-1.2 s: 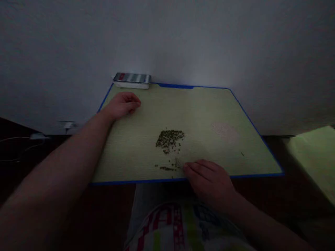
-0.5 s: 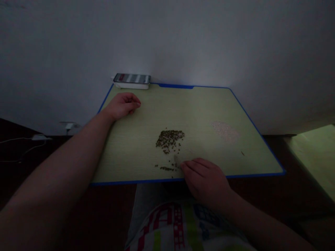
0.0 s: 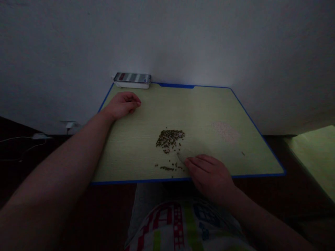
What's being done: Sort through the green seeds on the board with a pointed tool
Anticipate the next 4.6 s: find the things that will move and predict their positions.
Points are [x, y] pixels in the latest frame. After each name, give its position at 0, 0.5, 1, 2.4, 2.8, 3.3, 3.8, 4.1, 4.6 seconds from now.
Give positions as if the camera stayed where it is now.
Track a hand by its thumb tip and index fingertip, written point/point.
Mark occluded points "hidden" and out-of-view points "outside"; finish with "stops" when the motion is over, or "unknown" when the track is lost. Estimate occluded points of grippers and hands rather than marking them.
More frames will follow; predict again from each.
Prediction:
small pointed metal tool: [182, 158] [184, 168] [173, 161] [182, 160] [181, 166] [183, 161] [180, 165] [180, 162] [190, 150]
right hand: [191, 167]/[184, 164] [195, 175]/[186, 173] [182, 171]/[174, 167] [192, 170]/[185, 166] [191, 175]/[184, 172] [192, 172]/[186, 169] [189, 173]/[183, 170] [189, 170]/[182, 167] [196, 159]/[190, 156]

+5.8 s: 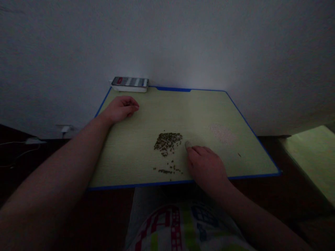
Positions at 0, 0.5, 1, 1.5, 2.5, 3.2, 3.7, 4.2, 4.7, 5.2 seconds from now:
small pointed metal tool: [187, 145] [181, 147] [192, 143] [187, 137] [210, 136] [187, 144] [189, 154] [179, 159] [180, 162] [169, 165]
right hand: [193, 154]/[187, 154] [189, 157]/[181, 154] [197, 152]/[191, 149] [192, 146]/[186, 143] [215, 140]/[211, 140] [196, 147]/[189, 147] [199, 158]/[191, 156] [190, 166]/[180, 164] [192, 167]/[183, 166] [179, 171]/[171, 169]

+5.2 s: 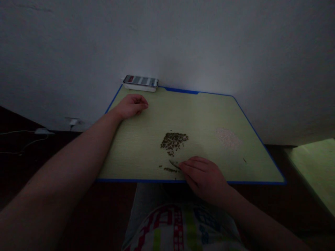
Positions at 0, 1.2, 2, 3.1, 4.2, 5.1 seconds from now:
small pointed metal tool: [175, 164] [192, 155] [151, 175] [186, 173] [187, 147] [188, 153]
small batch of green seeds: [171, 169] [175, 172] [171, 176] hidden hidden hidden
right hand: [185, 170]/[176, 168] [198, 158]/[192, 152] [157, 168]/[147, 178] [194, 172]/[184, 171] [200, 153]/[188, 149] [202, 159]/[190, 155]

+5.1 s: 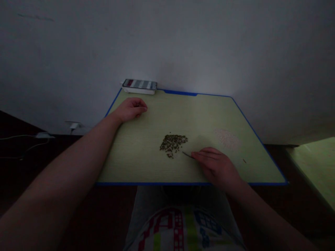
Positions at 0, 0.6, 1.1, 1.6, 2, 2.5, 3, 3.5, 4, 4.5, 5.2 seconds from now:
small pointed metal tool: [187, 155] [182, 160] [186, 170] [176, 161] [188, 157] [188, 151] [186, 148] [187, 150] [209, 133] [206, 157] [186, 148]
right hand: [201, 160]/[189, 156] [197, 166]/[182, 162] [198, 180]/[185, 174] [186, 175]/[175, 167] [196, 171]/[185, 162] [196, 164]/[187, 156] [190, 158]/[184, 151] [193, 163]/[185, 154] [212, 140]/[206, 134] [216, 168]/[207, 161] [197, 154]/[186, 151]

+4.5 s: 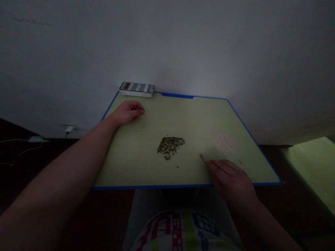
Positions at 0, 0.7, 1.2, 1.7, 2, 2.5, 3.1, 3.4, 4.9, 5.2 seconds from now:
small pointed metal tool: [204, 159] [183, 150] [185, 153] [183, 163] [186, 166] [183, 173] [193, 158] [200, 149] [178, 176] [192, 167]
right hand: [213, 169]/[204, 163] [194, 155]/[183, 153] [198, 158]/[185, 155] [198, 169]/[184, 167] [201, 174]/[187, 170] [197, 180]/[185, 176] [200, 168]/[192, 162] [209, 156]/[202, 152] [193, 181]/[177, 180] [206, 174]/[194, 171]

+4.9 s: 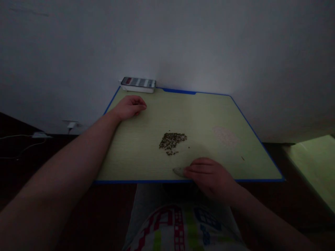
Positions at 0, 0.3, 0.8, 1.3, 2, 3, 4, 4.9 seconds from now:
small pointed metal tool: [180, 172] [195, 162] [192, 156] [187, 165] [182, 175] [181, 150] [189, 153] [185, 160]
right hand: [195, 177]/[179, 175] [208, 170]/[196, 166] [205, 160]/[193, 157] [200, 167]/[190, 166] [191, 171]/[184, 173] [190, 163]/[179, 154] [201, 162]/[189, 157] [199, 166]/[186, 163]

